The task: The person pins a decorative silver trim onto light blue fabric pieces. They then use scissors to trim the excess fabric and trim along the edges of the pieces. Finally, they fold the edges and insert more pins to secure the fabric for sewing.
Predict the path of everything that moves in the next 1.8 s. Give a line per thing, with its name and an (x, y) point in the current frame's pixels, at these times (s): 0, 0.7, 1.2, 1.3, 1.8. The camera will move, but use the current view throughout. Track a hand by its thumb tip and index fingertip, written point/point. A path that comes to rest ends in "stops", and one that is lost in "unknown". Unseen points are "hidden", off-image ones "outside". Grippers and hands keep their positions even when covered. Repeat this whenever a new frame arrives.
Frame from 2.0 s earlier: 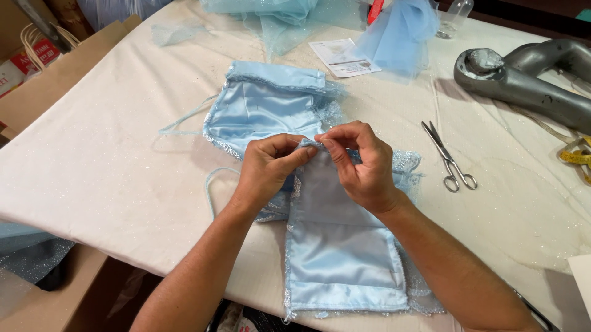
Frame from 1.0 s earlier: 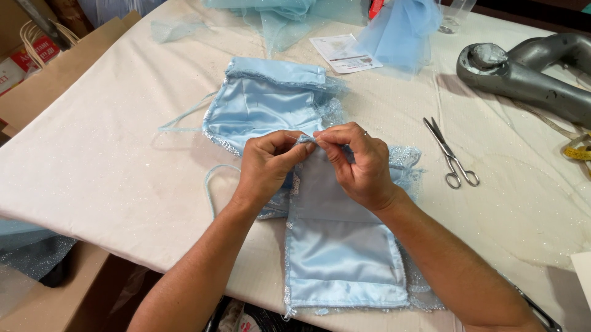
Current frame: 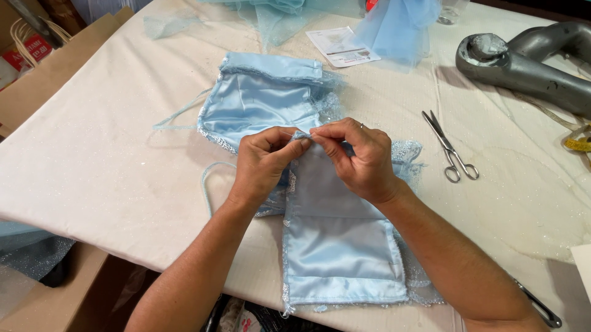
straight pin: (307, 136) (306, 136) (293, 138) stops
right hand: (319, 133)/(320, 134) (316, 136)/(320, 135) (343, 111)/(342, 112) (351, 105)/(351, 106) (357, 107)/(349, 107)

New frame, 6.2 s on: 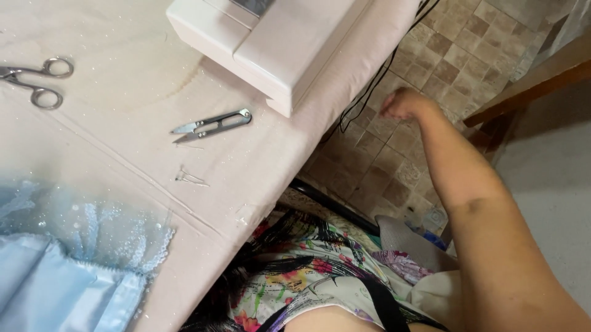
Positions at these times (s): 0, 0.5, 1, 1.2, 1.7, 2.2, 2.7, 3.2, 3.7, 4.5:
right hand: (380, 118)/(381, 114) (475, 45)/(476, 35) (329, 102)/(304, 72) (169, 195)/(175, 173) (159, 186)/(162, 180) (157, 194)/(171, 182) (123, 212)/(135, 212) outside outside outside

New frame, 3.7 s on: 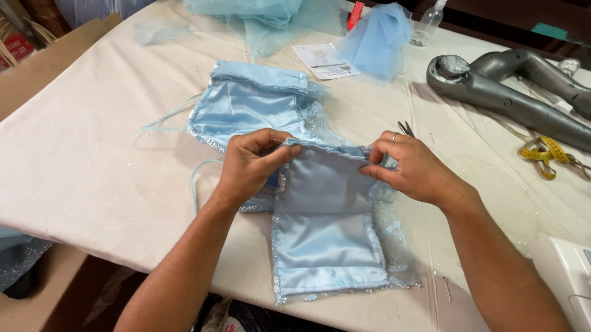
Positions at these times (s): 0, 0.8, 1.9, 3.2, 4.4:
light blue satin bodice with lace trim: (307, 183) (308, 181) (321, 185) (322, 186) (330, 184)
straight pin: hidden hidden (452, 172) hidden (464, 177)
right hand: (365, 171)/(376, 167) (376, 138)/(379, 134) (451, 178)/(451, 173) (444, 149)/(446, 142) (381, 170)/(385, 167)

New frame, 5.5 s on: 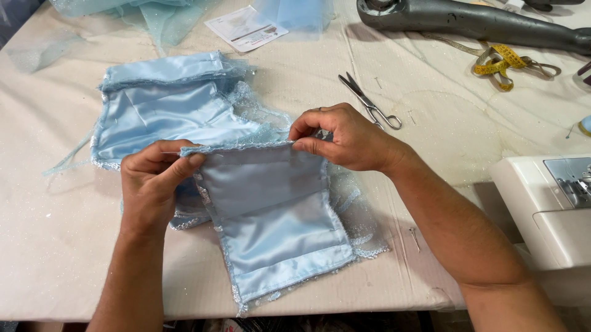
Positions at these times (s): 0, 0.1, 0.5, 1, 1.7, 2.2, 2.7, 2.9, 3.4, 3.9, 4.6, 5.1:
light blue satin bodice with lace trim: (245, 180) (244, 180) (244, 180) (244, 181) (231, 187) stops
right hand: (294, 145)/(292, 143) (293, 145)/(292, 144) (292, 145)/(291, 147) (292, 146)/(290, 147) (221, 157)/(209, 112) (222, 150)/(204, 125) (222, 150)/(207, 124) (237, 143)/(208, 120) (227, 142)/(224, 141) (229, 138)/(224, 140) (239, 139)/(239, 140) (254, 141)/(255, 144)

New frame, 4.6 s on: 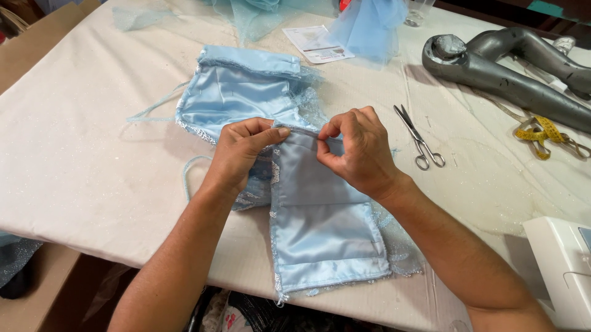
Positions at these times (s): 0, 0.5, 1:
right hand: (323, 135)/(331, 135) (335, 140)/(342, 142) (325, 136)/(333, 140)

